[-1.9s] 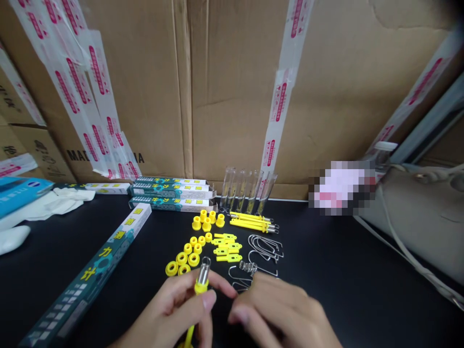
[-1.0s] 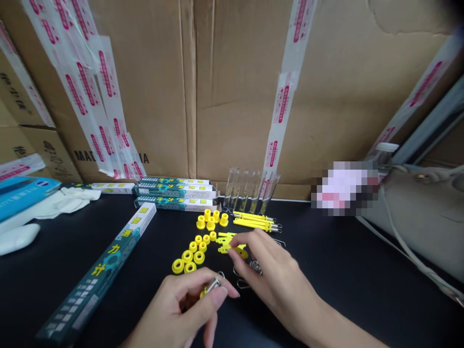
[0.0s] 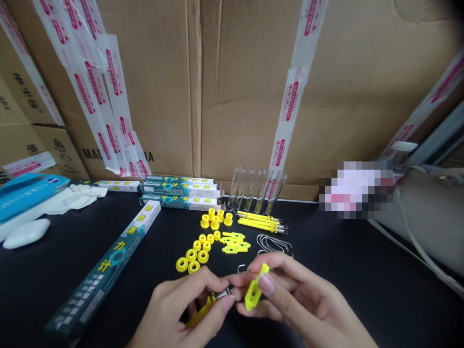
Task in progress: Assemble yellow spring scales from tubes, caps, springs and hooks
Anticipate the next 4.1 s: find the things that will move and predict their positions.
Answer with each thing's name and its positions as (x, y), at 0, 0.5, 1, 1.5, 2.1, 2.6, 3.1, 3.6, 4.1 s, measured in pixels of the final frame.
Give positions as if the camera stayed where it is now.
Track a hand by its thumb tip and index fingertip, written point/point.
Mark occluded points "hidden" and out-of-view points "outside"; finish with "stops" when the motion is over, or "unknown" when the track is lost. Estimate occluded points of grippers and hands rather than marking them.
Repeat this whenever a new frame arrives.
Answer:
yellow plunger rod with spring and hook: (202, 310) (204, 306) (208, 307) (207, 313) (206, 316) (207, 311) (212, 308) (218, 304) (222, 297)
flat yellow slotted connector: (257, 287) (255, 279) (257, 281) (260, 284) (262, 296) (262, 289) (261, 283) (250, 284) (249, 293)
left hand: (228, 294)/(223, 305) (224, 291)/(220, 307) (229, 293)/(218, 311) (233, 293)/(229, 315) (225, 300)/(224, 317) (223, 297)/(234, 303) (218, 292)/(223, 318) (216, 299)/(223, 319) (215, 293)/(224, 318)

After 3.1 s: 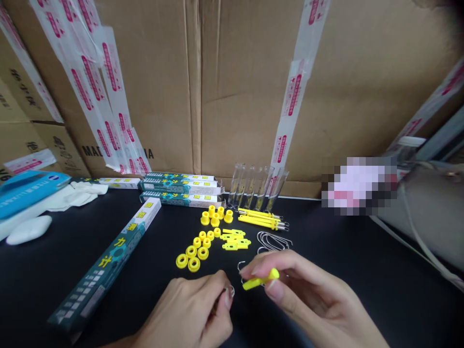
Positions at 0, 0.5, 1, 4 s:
yellow plunger rod with spring and hook: (212, 304) (218, 301) (222, 294) (206, 307)
flat yellow slotted connector: (260, 280) (250, 281) (248, 290) hidden
left hand: (218, 289)/(223, 314) (216, 296)/(222, 316) (215, 290)/(223, 314) (207, 295)/(221, 304)
right hand: (258, 279)/(254, 281) (245, 275)/(251, 283) (245, 300)/(230, 289) unknown

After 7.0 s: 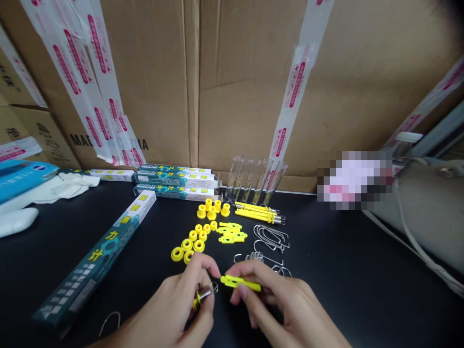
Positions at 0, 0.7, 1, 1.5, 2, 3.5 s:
yellow plunger rod with spring and hook: (196, 302) (199, 307) (197, 308) (205, 300) (201, 289) (187, 286)
flat yellow slotted connector: (240, 283) (257, 284) (257, 280) (261, 284) (260, 273) (274, 279)
left hand: (213, 288)/(221, 286) (227, 286)/(222, 299) (223, 284)/(224, 304) (221, 285)/(222, 303) (220, 279)/(220, 301) (229, 269)/(230, 295)
right hand: (237, 289)/(223, 286) (225, 281)/(237, 304) (230, 272)/(250, 302) (224, 281)/(240, 307) (235, 264)/(242, 301) (242, 265)/(220, 281)

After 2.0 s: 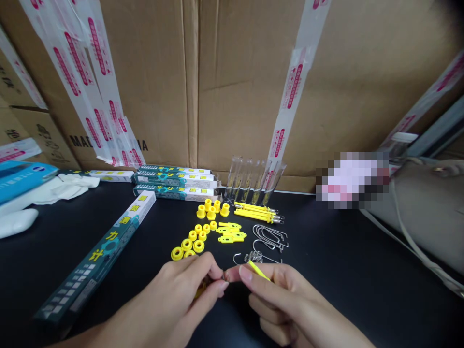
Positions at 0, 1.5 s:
yellow plunger rod with spring and hook: (201, 288) (187, 286)
flat yellow slotted connector: (259, 272) (272, 277)
left hand: (220, 278)/(220, 300) (228, 268)/(229, 293)
right hand: (235, 263)/(241, 299) (241, 264)/(220, 280)

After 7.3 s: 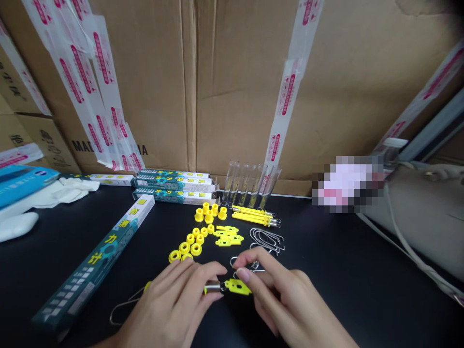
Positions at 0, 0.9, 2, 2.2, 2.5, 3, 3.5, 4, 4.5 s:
yellow plunger rod with spring and hook: (178, 288) (174, 293) (173, 289) (173, 289) (173, 288) (172, 288) (169, 295) (163, 293) (163, 294)
flat yellow slotted connector: (240, 287) (236, 279) (235, 276) (236, 276) (235, 273) (232, 277) (225, 304) (222, 291) (222, 294)
left hand: (216, 288)/(226, 279) (217, 286)/(220, 286) (217, 285)/(220, 276) (216, 285)/(221, 272) (223, 292)/(220, 269) (224, 295)/(220, 278) (228, 309)/(217, 310) (226, 298)/(222, 294) (222, 292)/(219, 303)
right hand: (239, 266)/(234, 277) (237, 277)/(233, 284) (234, 277)/(236, 277) (237, 276)/(237, 276) (241, 272)/(235, 270) (241, 273)/(235, 275) (231, 303)/(232, 294) (260, 257)/(256, 254) (251, 264)/(259, 256)

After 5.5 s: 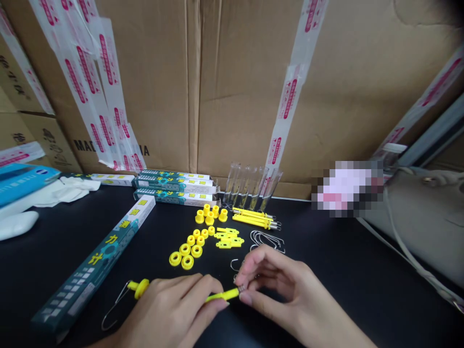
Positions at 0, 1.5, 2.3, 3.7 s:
yellow plunger rod with spring and hook: (163, 295) (163, 295) (162, 296) (179, 286)
flat yellow slotted connector: (223, 296) (225, 293) (227, 292) (220, 313)
left hand: (221, 290)/(221, 306) (219, 297)/(218, 303) (218, 302)/(222, 304) (103, 178)/(98, 180)
right hand: (238, 293)/(244, 281) (231, 295)/(241, 294) (234, 295)/(227, 288) (233, 305)/(225, 314)

